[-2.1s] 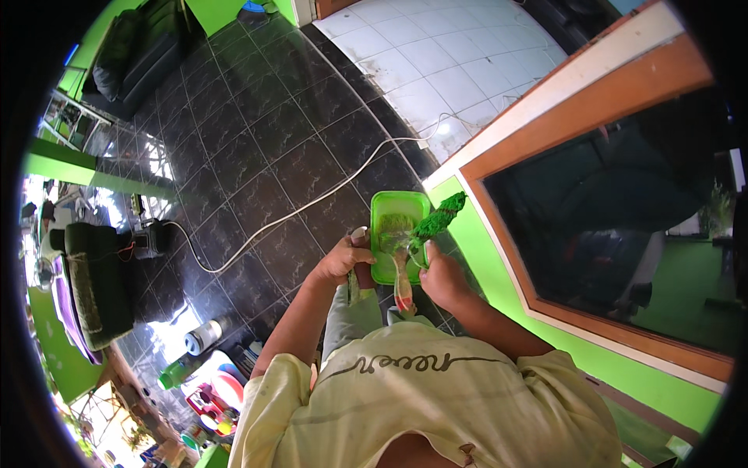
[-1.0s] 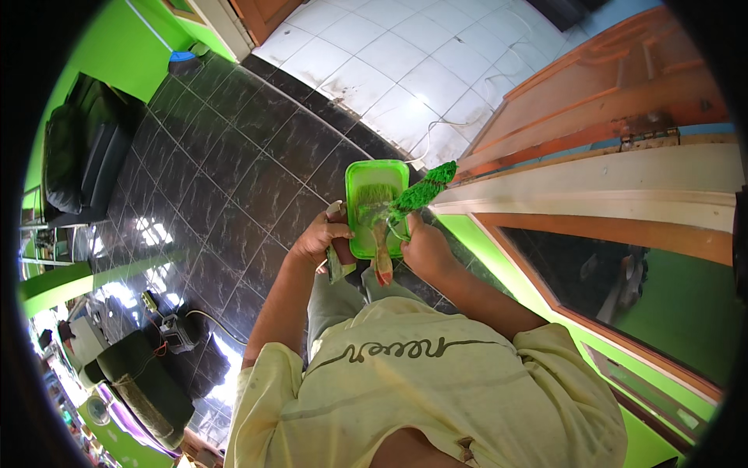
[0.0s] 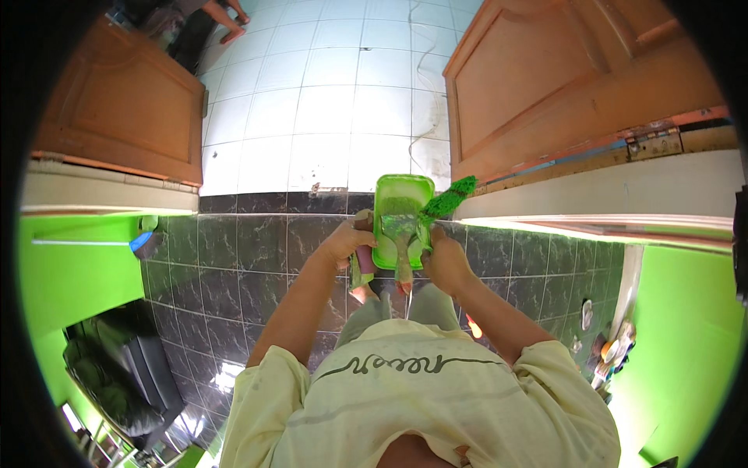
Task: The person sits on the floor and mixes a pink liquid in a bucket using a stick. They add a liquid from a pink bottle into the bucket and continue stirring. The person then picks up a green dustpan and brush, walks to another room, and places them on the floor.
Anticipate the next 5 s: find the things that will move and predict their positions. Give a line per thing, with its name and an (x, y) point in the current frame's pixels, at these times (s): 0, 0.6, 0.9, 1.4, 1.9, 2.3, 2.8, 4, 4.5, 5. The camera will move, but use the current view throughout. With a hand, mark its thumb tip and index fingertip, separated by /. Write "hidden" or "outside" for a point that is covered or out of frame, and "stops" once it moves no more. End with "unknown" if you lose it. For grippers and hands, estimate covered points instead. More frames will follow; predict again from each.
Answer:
green plastic tray with paintbrush: (403, 221) (375, 177) (382, 134) (396, 70) (395, 26) outside outside outside outside outside
green paint roller with orange handle: (449, 198) (423, 162) (426, 129) (438, 75) (432, 41) (421, 10) outside outside outside outside
sandpaper and metal scraper: (362, 260) (335, 220) (339, 175) (349, 103) (349, 46) (348, 11) outside outside outside outside
left hand: (376, 244)/(387, 220) (348, 199)/(358, 187) (353, 153)/(364, 145) (364, 83)/(377, 80) (364, 32)/(381, 35) (363, 1)/(376, 4) outside outside outside outside
right hand: (425, 256)/(433, 234) (400, 216)/(410, 200) (404, 177)/(414, 160) (411, 110)/(423, 96) (395, 55)/(412, 52) (388, 18)/(403, 18) outside outside outside outside

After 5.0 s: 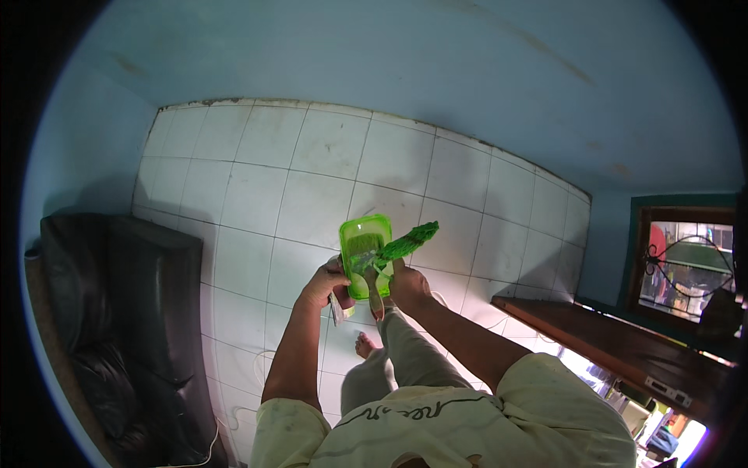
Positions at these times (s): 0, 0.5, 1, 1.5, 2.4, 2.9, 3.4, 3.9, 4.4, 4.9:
green plastic tray with paintbrush: (367, 256) (360, 216) (351, 218) stops
green paint roller with orange handle: (409, 242) (390, 204) (366, 203) (355, 207) (353, 216) stops
sandpaper and metal scraper: (341, 301) (340, 255) (337, 251) (334, 252) (313, 250) (322, 270) (325, 254) stops
left hand: (349, 284)/(354, 265) (346, 238)/(350, 224) (341, 234)/(343, 225) (338, 235)/(341, 227) (311, 238)/(310, 224) (313, 251)/(314, 259) (273, 270)/(298, 260) (282, 255)/(326, 254) (332, 306)/(331, 312) (297, 332)/(291, 325)
right hand: (397, 283)/(398, 267) (384, 234)/(384, 223) (370, 229)/(370, 224) (364, 234)/(365, 228) (352, 243)/(363, 222) (322, 281)/(327, 267) (333, 266)/(351, 261) (373, 282)/(381, 277) (458, 411)/(456, 418) (441, 463)/(435, 466)

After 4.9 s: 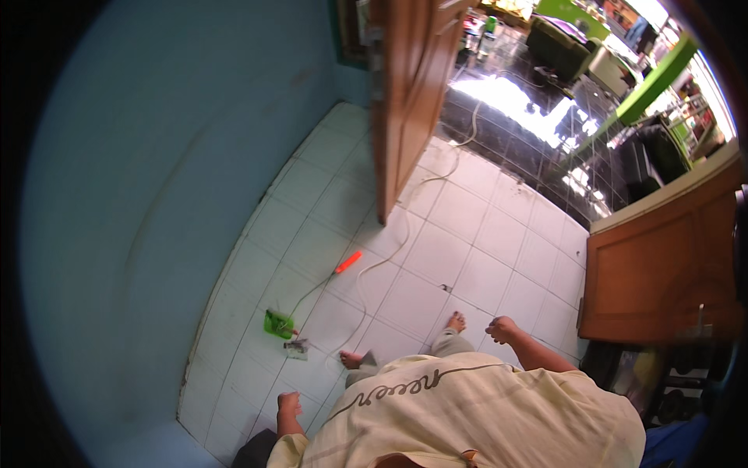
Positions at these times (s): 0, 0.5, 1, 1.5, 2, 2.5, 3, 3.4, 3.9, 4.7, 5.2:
left hand: (300, 392)/(299, 393) (435, 289)/(428, 275) (646, 152)/(648, 145) (628, 107)/(630, 107) (516, 10)/(514, 1) outside outside outside (436, 2)/(430, 2) outside (357, 14)/(347, 18)
right hand: (487, 329)/(492, 334) (570, 295)/(569, 299) (596, 224)/(593, 231) (624, 151)/(625, 159) (593, 144)/(593, 146) (581, 127)/(583, 131) (561, 79)/(562, 80) (522, 60)/(522, 62) (509, 50)/(512, 53) outside (420, 11)/(423, 11)

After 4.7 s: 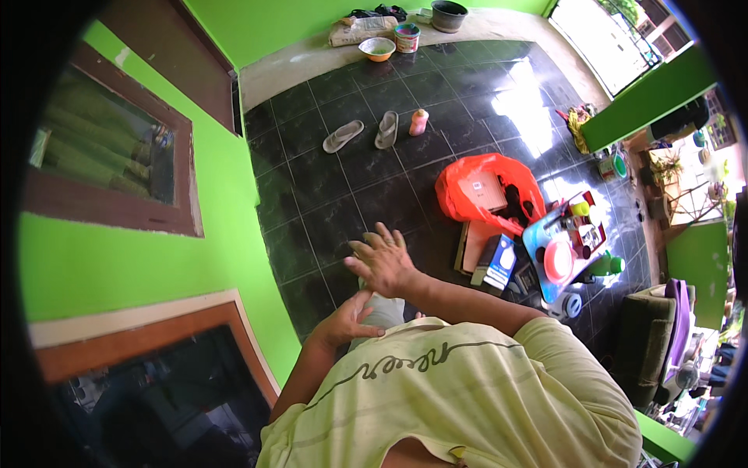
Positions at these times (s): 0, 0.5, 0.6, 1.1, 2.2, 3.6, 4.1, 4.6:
small pink bottle: (418, 122) (418, 122) (418, 122) (418, 122) (417, 123) (258, 173) stops
left hand: (380, 330)/(382, 283) (264, 225)/(251, 212) (275, 203)/(264, 191) (297, 151)/(289, 153) (336, 130)/(329, 129) (320, 147)/(312, 150) (319, 145)/(313, 150) (307, 139)/(297, 140)
right hand: (353, 265)/(358, 243) (478, 236)/(487, 242) (472, 229)/(482, 236) (470, 153)/(475, 156) (419, 120)/(427, 117) (258, 175)/(258, 173) (273, 172)/(275, 167) (409, 111)/(416, 111)

